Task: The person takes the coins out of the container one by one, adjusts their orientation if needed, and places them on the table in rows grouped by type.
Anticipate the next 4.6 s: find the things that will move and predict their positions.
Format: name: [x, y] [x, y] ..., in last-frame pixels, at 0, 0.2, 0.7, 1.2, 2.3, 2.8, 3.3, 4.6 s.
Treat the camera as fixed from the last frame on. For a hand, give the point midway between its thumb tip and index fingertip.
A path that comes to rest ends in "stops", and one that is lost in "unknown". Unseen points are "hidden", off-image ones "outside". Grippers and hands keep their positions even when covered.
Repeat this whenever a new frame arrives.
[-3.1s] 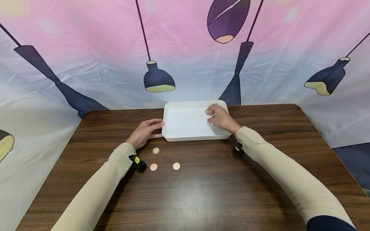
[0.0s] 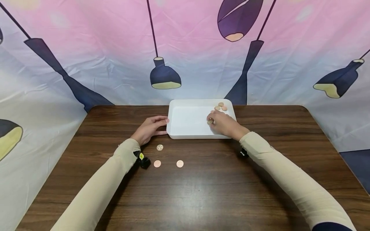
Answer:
gold coin: [210, 122] [208, 122] [197, 126] [185, 142] [178, 148] stops
right hand: [204, 123] [202, 123] [191, 127] [179, 144] [175, 148] [179, 148] [179, 147] [210, 113]

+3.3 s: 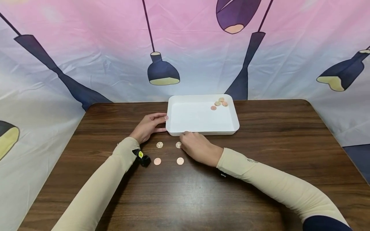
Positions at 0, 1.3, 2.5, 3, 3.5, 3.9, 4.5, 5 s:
copper coin: [213, 108] [213, 109] [211, 115] [211, 116] [211, 117] [212, 118] stops
right hand: [178, 145] [210, 109] [207, 115] [209, 117] [207, 118] [208, 118] stops

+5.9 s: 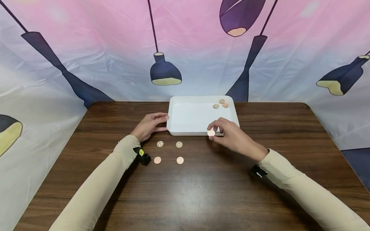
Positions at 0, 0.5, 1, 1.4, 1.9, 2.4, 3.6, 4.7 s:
copper coin: [211, 133] [205, 150] [205, 160] stops
gold coin: [216, 106] [216, 106] [216, 106] [216, 106] [216, 106] [216, 106] [216, 107] [211, 118]
right hand: [205, 135] [200, 154] [200, 163] [200, 162] [200, 161] [200, 159] [211, 107] [207, 120]

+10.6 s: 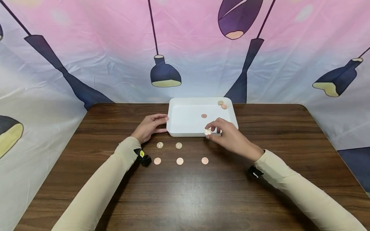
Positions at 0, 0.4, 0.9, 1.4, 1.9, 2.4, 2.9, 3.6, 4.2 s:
gold coin: [208, 132] [204, 141] [203, 146] stops
gold coin: [220, 103] [220, 103] [220, 103] [220, 103] [220, 103] [220, 103] [220, 103] [218, 103] [205, 105]
right hand: [202, 134] [199, 142] [198, 147] [198, 146] [199, 146] [202, 139] [212, 116] [212, 108] [199, 110]

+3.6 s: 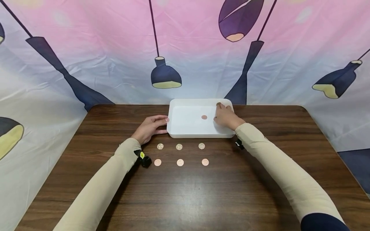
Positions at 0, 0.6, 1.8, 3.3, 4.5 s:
gold coin: [219, 105] [206, 106] [209, 120] [212, 123] [221, 127]
right hand: [212, 109] [199, 111] [206, 121] [206, 124] [215, 129]

